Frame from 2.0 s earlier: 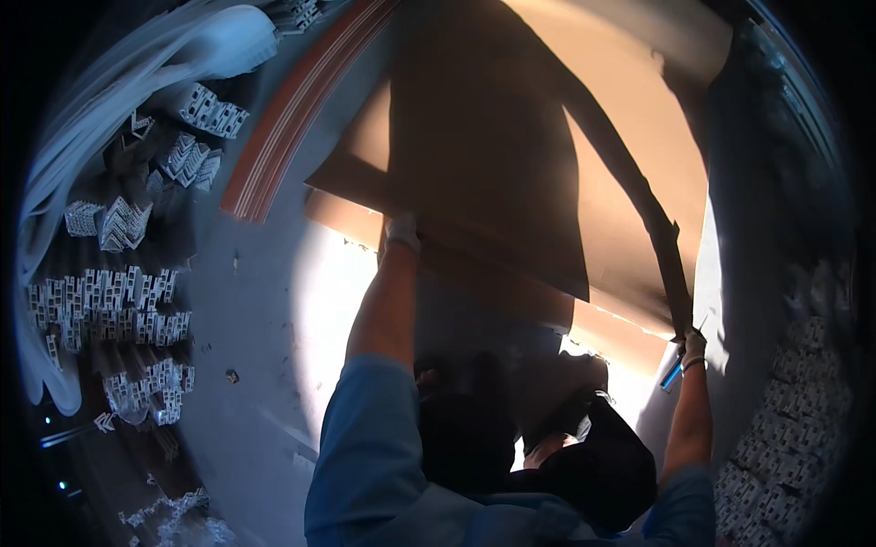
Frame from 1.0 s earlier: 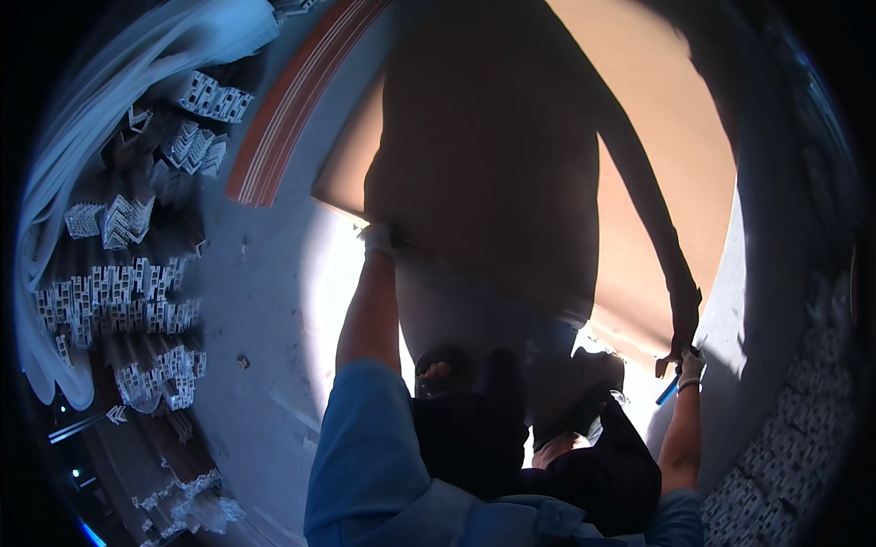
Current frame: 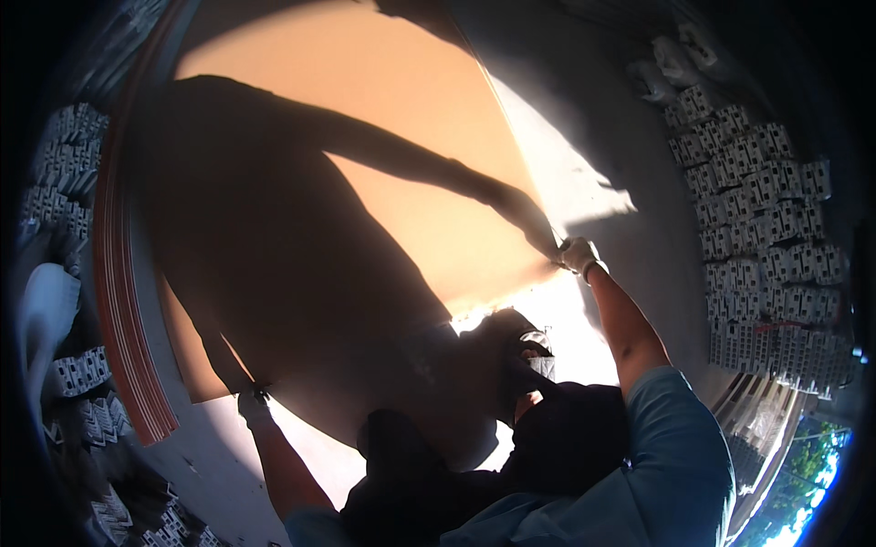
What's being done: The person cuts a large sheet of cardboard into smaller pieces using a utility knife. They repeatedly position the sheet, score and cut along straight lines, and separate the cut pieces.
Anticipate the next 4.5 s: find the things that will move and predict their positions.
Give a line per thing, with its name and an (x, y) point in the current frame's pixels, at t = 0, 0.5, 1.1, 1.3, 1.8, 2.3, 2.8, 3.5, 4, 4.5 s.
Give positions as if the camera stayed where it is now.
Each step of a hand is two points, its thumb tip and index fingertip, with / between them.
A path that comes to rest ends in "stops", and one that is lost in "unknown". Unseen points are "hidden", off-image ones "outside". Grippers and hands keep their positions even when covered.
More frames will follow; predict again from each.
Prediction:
blue utility knife: (575, 263) (582, 280) (592, 280) (594, 279) (590, 294) (584, 287) (569, 256) (568, 262) stops
large brown cardboard sheet: (342, 185) (332, 156) (300, 208) (303, 222) (343, 219) (358, 211) (336, 162) (329, 159) (335, 157) (338, 174)
left hand: (245, 382)/(252, 382) (244, 373)/(253, 382) (262, 376)/(264, 383) (259, 369)/(261, 371) (243, 379)/(253, 382) (241, 378)/(244, 382) (241, 378)/(250, 383) (247, 375)/(260, 389) (244, 385)/(244, 378) (245, 390)/(242, 385)

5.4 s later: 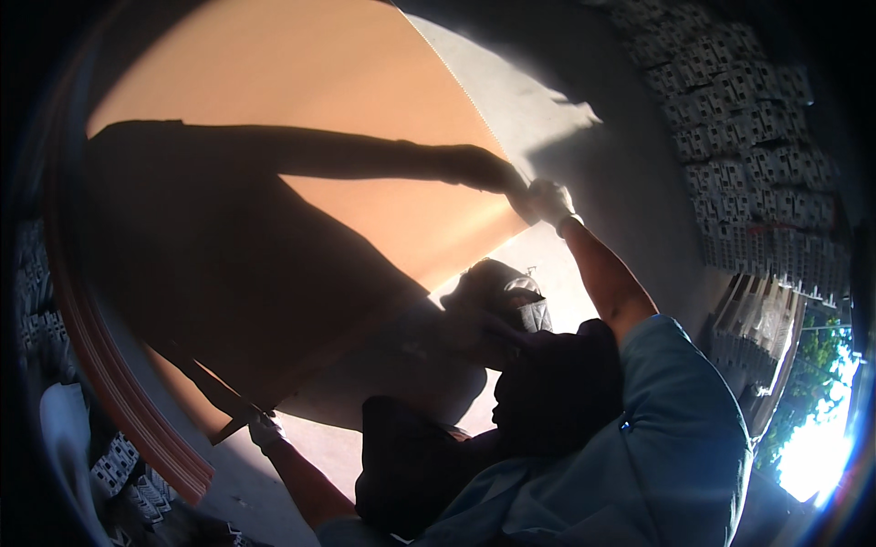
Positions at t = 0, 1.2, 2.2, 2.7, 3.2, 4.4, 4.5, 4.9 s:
large brown cardboard sheet: (294, 191) (245, 109) stops
left hand: (252, 409)/(247, 400) outside unknown
right hand: (518, 197)/(531, 191) (725, 251)/(725, 257) unknown

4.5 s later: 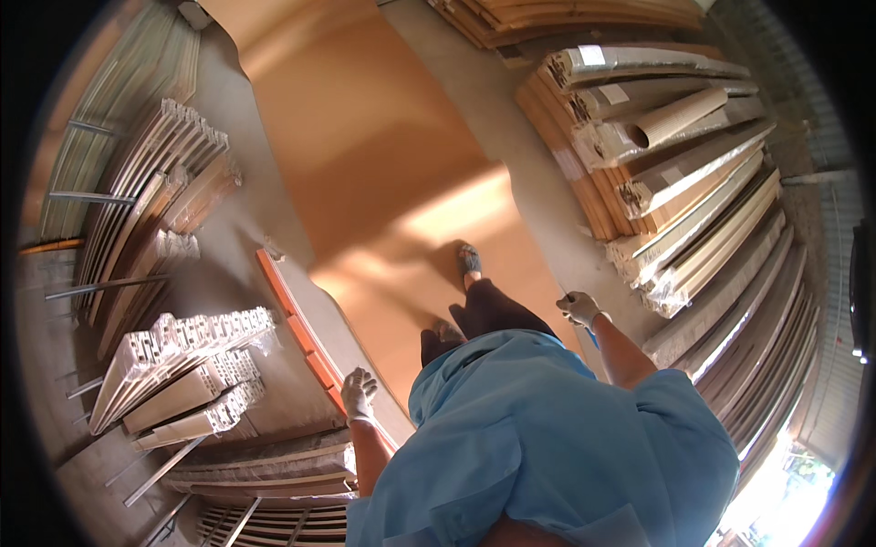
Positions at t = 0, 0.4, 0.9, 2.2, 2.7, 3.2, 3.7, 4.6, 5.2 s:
blue utility knife: (586, 328) (574, 323) (555, 315) (511, 192) (514, 172) (518, 199) (515, 196) (494, 211) (443, 209)
long brown cardboard sheet: (356, 116) (356, 116) (356, 116) (389, 157) (376, 146) (386, 140) (384, 142) (370, 146) (363, 163)
left hand: (358, 369)/(362, 370) (418, 340)/(415, 334) (387, 351)/(392, 355) (318, 272)/(313, 273) (336, 257)/(321, 261) (316, 275)/(308, 287) (314, 282)/(306, 293) (323, 277)/(312, 288) (328, 281)/(322, 281)
right hand: (557, 303)/(562, 308) (503, 259)/(507, 257) (508, 318)/(511, 321) (503, 176)/(507, 175) (502, 147)/(506, 147) (509, 179)/(510, 181) (507, 175)/(507, 175) (476, 188)/(484, 187) (460, 202)/(464, 204)

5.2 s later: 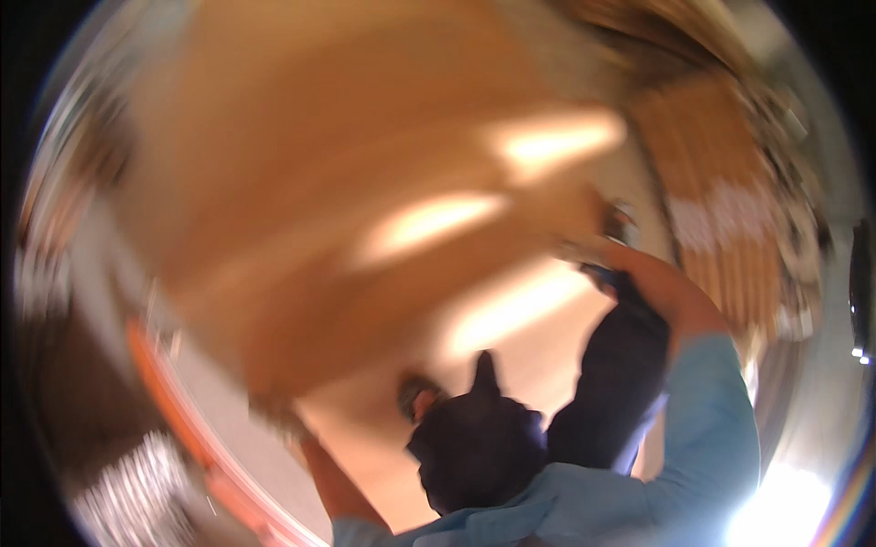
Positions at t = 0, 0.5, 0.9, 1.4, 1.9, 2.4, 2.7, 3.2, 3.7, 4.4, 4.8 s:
blue utility knife: (546, 275) (459, 266) (292, 372) (278, 381) (269, 388) (339, 357) (431, 310) (496, 284) (597, 236) (626, 222) (725, 191)
long brown cardboard sheet: (356, 137) (281, 185) (270, 191) (273, 196) (276, 210) (333, 216) (367, 220) (371, 190) (412, 177) (423, 185) (409, 177)
left hand: (267, 390)/(255, 386) (254, 403)/(241, 404) (262, 397)/(254, 391) (265, 392)/(255, 388) (266, 392)/(256, 391) (260, 395)/(252, 393) (257, 397)/(249, 394) (415, 299)/(403, 285) (409, 300)/(399, 286) stops
right hand: (559, 258)/(557, 260) (422, 283)/(420, 271) (294, 379)/(288, 365) (279, 382)/(283, 373) (284, 382)/(280, 376) (360, 349)/(356, 345) (455, 303)/(450, 301) (483, 297)/(473, 290) (574, 241)/(559, 237) (607, 230)/(596, 224) (670, 209)/(668, 199)

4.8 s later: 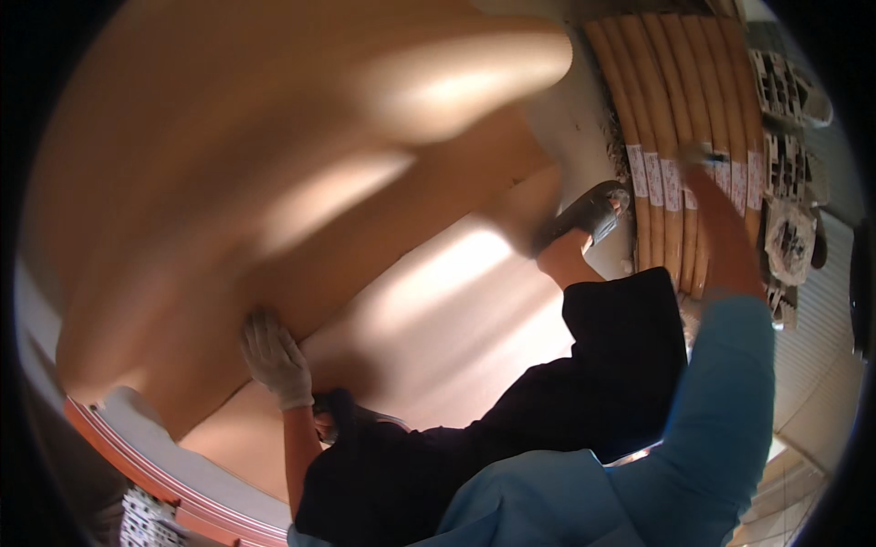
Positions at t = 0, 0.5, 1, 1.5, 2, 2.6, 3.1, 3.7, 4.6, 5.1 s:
blue utility knife: (709, 157) (566, 144) (574, 92) (683, 26) (633, 177) (584, 301) (585, 327) outside outside outside
long brown cardboard sheet: (260, 157) (239, 181) (256, 189) (205, 252) (145, 205) (117, 170) (68, 214) hidden hidden hidden
left hand: (279, 328)/(269, 309) (167, 375)/(144, 386) (126, 332)/(113, 325) (207, 375)/(175, 348) (119, 386)/(93, 349) (98, 429)/(76, 399) (126, 528)/(98, 501) unknown
right hand: (631, 164)/(629, 151) (538, 115)/(550, 120) (555, 37)/(559, 45) outside (602, 173)/(614, 135) (538, 250)/(526, 223) (556, 290)/(465, 229) unknown

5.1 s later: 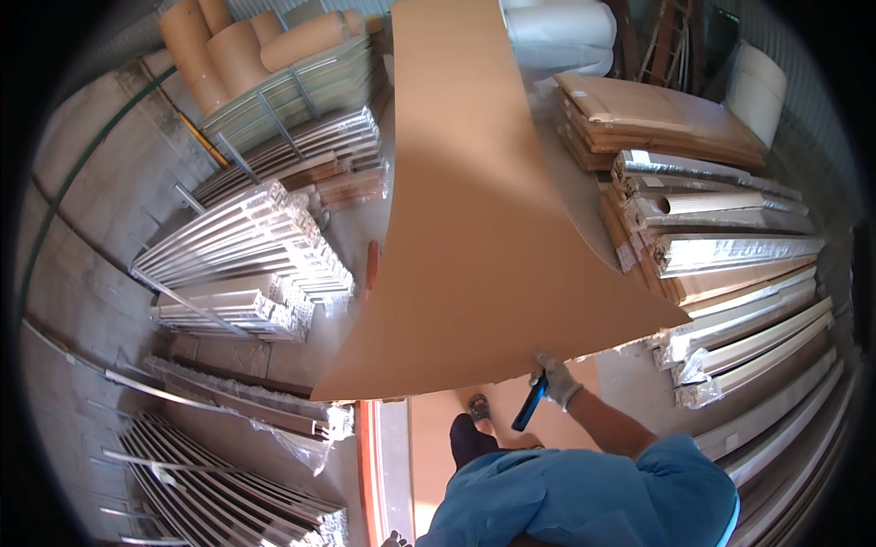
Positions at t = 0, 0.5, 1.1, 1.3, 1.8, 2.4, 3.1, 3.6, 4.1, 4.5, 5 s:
blue utility knife: (531, 402) (546, 515) outside outside outside outside outside outside outside outside outside
long brown cardboard sheet: (472, 226) (501, 379) (484, 534) outside outside outside outside outside outside outside outside
left hand: (412, 522)/(409, 526) (408, 545)/(408, 541) outside outside outside outside outside outside outside outside outside
right hand: (538, 349)/(538, 354) (561, 473)/(559, 478) outside outside outside outside outside outside outside outside outside

